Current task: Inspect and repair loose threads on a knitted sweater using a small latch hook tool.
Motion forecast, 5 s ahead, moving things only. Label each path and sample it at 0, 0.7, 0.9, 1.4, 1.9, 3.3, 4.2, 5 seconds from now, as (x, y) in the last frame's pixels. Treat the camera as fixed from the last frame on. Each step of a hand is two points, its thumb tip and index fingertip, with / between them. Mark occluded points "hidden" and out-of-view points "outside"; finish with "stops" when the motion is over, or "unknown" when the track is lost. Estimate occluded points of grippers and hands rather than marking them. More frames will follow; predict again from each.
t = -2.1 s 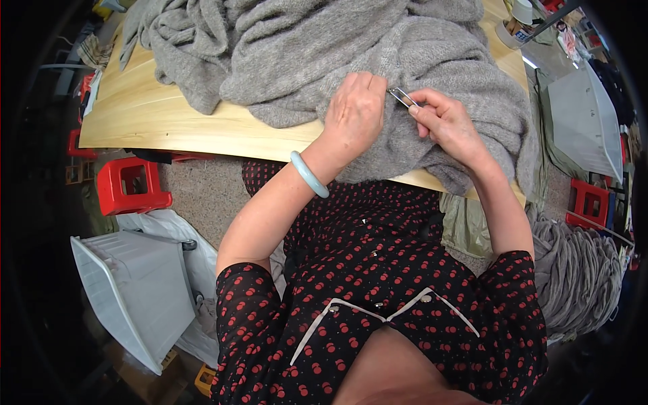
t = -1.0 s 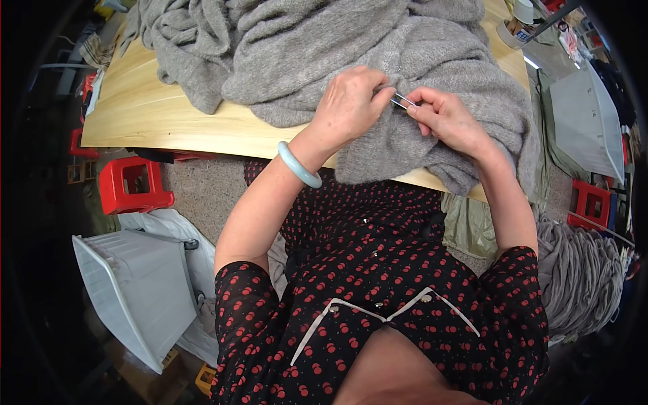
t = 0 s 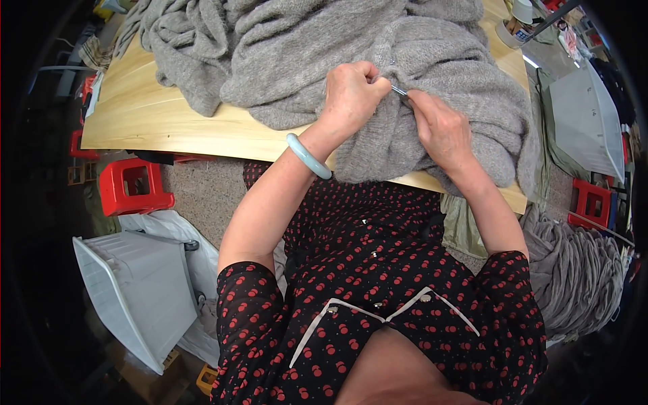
small metal wire-loop hook tool: (404, 94) (409, 102) (407, 103) (408, 100) (405, 103) (412, 113) (404, 109) (397, 106)
left hand: (381, 82)/(374, 83) (390, 77)/(386, 83) (388, 78)/(384, 85) (387, 92)/(378, 85) (383, 93)/(379, 85) (382, 100)/(386, 97) (379, 90)/(378, 102) (392, 111)/(390, 107)
right hand: (417, 107)/(413, 97) (414, 110)/(413, 100) (412, 110)/(408, 103) (411, 106)/(407, 105) (405, 107)/(402, 107) (421, 115)/(418, 120) (411, 118)/(408, 113) (403, 117)/(403, 110)

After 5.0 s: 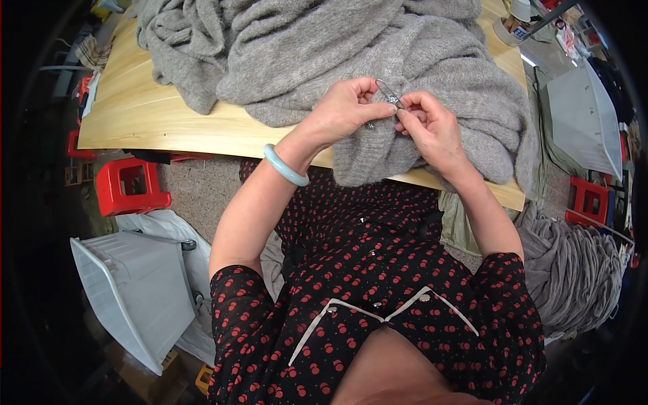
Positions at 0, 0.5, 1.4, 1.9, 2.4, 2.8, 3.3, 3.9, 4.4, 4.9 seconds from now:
grey knitted cardigan with sparkly buttons: (408, 68) (407, 67) (405, 67) (403, 63) (384, 73) (380, 69) (379, 77) (396, 72) (402, 78) (400, 79)
small metal wire-loop hook tool: (395, 102) (395, 95) (403, 106) (402, 87) (399, 73) (392, 85) (409, 101) (416, 93) (408, 105) (393, 119)
left hand: (390, 107)/(387, 104) (394, 102)/(391, 100) (369, 90)/(369, 77) (362, 95)/(367, 80) (362, 120)/(356, 125) (312, 93)/(312, 91) (290, 102)/(290, 104) (378, 105)/(379, 99) (374, 100)/(374, 105) (371, 91)/(372, 96)
right hand: (400, 113)/(401, 106) (398, 110)/(399, 104) (405, 116)/(409, 99) (386, 101)/(384, 96) (390, 91)/(386, 92) (384, 107)/(383, 104) (400, 116)/(404, 109) (408, 107)/(410, 101) (413, 116)/(410, 110) (396, 125)/(389, 131)

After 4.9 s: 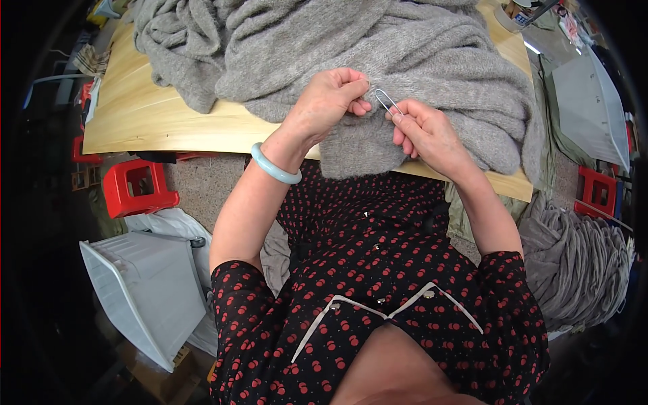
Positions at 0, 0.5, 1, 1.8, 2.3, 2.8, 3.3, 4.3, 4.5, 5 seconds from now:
grey knitted cardigan with sparkly buttons: (398, 69) (398, 67) (403, 63) (405, 65) (405, 66) (409, 66) (415, 67) (411, 56) stops
small metal wire-loop hook tool: (393, 109) (407, 96) (406, 77) (406, 96) (394, 104) (398, 113) (406, 110) (401, 88) (400, 84) (396, 88)
left hand: (369, 82)/(370, 87) (370, 81)/(372, 84) (378, 94)/(372, 96) (371, 80)/(373, 86) (374, 90)/(374, 85) (383, 101)/(382, 98) (377, 82)/(366, 71) (373, 57)/(372, 61) (372, 56)/(373, 58) (371, 70)/(381, 63)
right hand: (395, 116)/(389, 122) (407, 98)/(400, 95) (392, 95)/(396, 97) (413, 104)/(401, 104) (393, 107)/(386, 123) (402, 117)/(394, 119) (408, 116)/(400, 115) (408, 90)/(409, 85) (407, 89)/(408, 81) (401, 90)/(401, 90)

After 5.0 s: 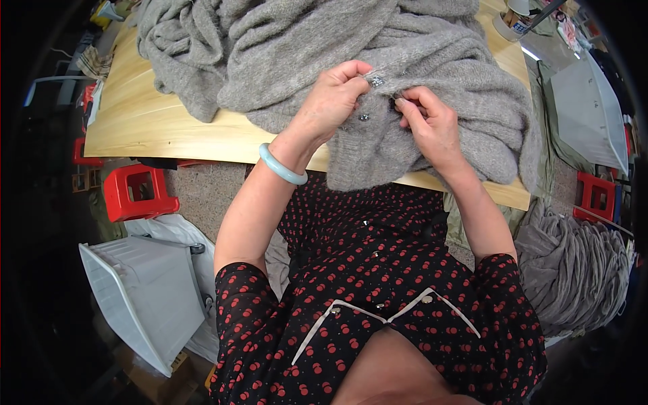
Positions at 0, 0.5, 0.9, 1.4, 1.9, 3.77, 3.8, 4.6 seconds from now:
small metal wire-loop hook tool: (395, 101) (391, 103) (387, 107) (383, 92) (387, 92) (399, 107) stops
left hand: (371, 84)/(380, 77) (380, 88)/(380, 79) (374, 92)/(377, 84) (367, 82)/(373, 77) (361, 78)/(369, 76) (371, 88)/(361, 88) (371, 88)/(361, 88) (367, 83)/(359, 83)
right hand: (400, 103)/(400, 103) (393, 104)/(393, 105) (390, 104)/(387, 107) (382, 98)/(378, 91) (386, 100)/(381, 87) (401, 114)/(393, 110) (402, 113)/(393, 109) (409, 113)/(397, 100)

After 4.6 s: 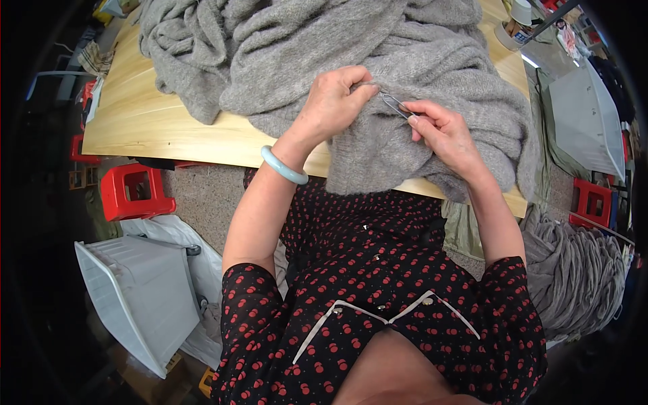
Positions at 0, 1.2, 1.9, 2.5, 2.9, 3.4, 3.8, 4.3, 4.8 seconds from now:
small metal wire-loop hook tool: (405, 112) (408, 119) (419, 109) (408, 104) (411, 107) (415, 106) (414, 113) stops
left hand: (372, 91)/(364, 90) (391, 122)/(392, 116) (398, 106)/(404, 97) (389, 86)/(382, 83) (387, 89)/(381, 92) (389, 98)/(377, 97) (384, 103)/(377, 99) (384, 100)/(380, 95) (395, 94)/(382, 98)
right hand: (412, 122)/(401, 109) (408, 122)/(405, 114) (420, 112)/(418, 108) (411, 114)/(406, 107) (420, 116)/(413, 112) (421, 112)/(412, 105) (423, 119)/(413, 116) stops

